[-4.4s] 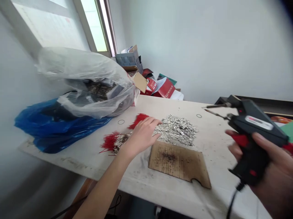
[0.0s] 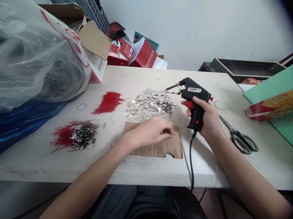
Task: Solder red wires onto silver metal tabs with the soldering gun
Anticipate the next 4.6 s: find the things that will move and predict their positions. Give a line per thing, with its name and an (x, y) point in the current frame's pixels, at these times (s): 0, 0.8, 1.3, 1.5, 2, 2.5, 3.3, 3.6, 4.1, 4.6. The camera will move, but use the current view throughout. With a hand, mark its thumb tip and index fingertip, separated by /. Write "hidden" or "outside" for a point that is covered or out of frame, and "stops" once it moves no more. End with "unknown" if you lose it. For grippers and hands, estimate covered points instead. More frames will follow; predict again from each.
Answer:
black and red soldering gun: (196, 97) (195, 97) (194, 97) (194, 97) (193, 97) (190, 100) stops
left hand: (168, 134)/(171, 138) (168, 137)/(166, 139) (170, 138)/(168, 138) (171, 138)/(168, 138) (171, 135)/(168, 136) (103, 106)/(107, 103) (103, 113)/(107, 111) (103, 112)/(106, 111) (104, 111)/(108, 110) (108, 112)/(113, 111)
right hand: (191, 97)/(188, 97) (190, 98)/(187, 97) (189, 98)/(187, 98) (189, 98)/(186, 98) (189, 98)/(187, 98) (184, 102)/(185, 104) (185, 102)/(183, 105) (184, 102)/(183, 105) (185, 100)/(181, 104) (184, 100)/(182, 102)

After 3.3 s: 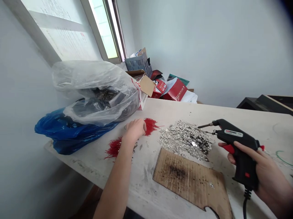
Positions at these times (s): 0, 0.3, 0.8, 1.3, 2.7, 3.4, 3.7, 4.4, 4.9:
black and red soldering gun: (237, 142) (236, 141) (237, 141) (236, 142) (252, 138) outside outside outside outside
left hand: (143, 134)/(145, 133) (142, 133)/(145, 133) (143, 133)/(146, 132) (146, 134)/(150, 134) (199, 176)/(199, 182) (199, 177)/(202, 181) (198, 176)/(201, 183) (199, 180)/(196, 183) (197, 179)/(198, 183)
right hand: (229, 142)/(225, 144) (228, 142)/(225, 145) (229, 140)/(223, 142) (229, 141)/(225, 141) (245, 138)/(241, 138) outside outside outside outside

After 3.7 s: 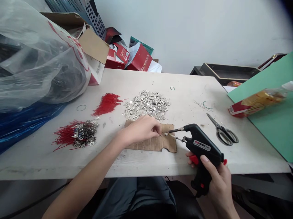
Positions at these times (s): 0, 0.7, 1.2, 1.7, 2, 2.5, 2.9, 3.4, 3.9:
left hand: (157, 134)/(159, 138) (158, 136)/(156, 139) (156, 136)/(156, 139) (156, 135)/(156, 139) (156, 131)/(155, 135) (157, 131)/(159, 136) (157, 132)/(157, 137) (153, 132)/(154, 137) (153, 132)/(153, 137)
right hand: (200, 154)/(194, 154) (195, 156)/(189, 155) (195, 155)/(188, 155) (195, 156)/(189, 155) (198, 156)/(192, 155) (198, 155)/(192, 155) (198, 156)/(191, 157) (196, 158)/(189, 157) (196, 158)/(189, 156)

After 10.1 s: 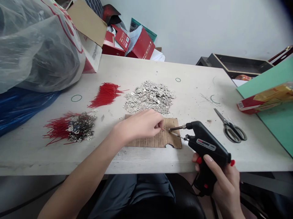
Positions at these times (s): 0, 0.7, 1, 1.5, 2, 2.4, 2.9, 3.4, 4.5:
black and red soldering gun: (207, 150) (207, 150) (207, 150) (207, 150) (207, 150) (207, 150) (207, 150) (215, 151) (212, 150)
right hand: (204, 152)/(197, 155) (205, 152)/(198, 161) (205, 152)/(197, 156) (205, 152)/(197, 157) (205, 152)/(196, 156) (205, 152)/(196, 154) (205, 152)/(196, 155) (212, 155)/(203, 154) (208, 152)/(200, 154)

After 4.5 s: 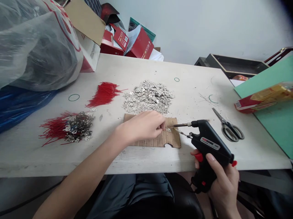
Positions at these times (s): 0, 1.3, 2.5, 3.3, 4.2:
black and red soldering gun: (210, 149) (206, 151) (207, 151) (214, 151) (216, 152)

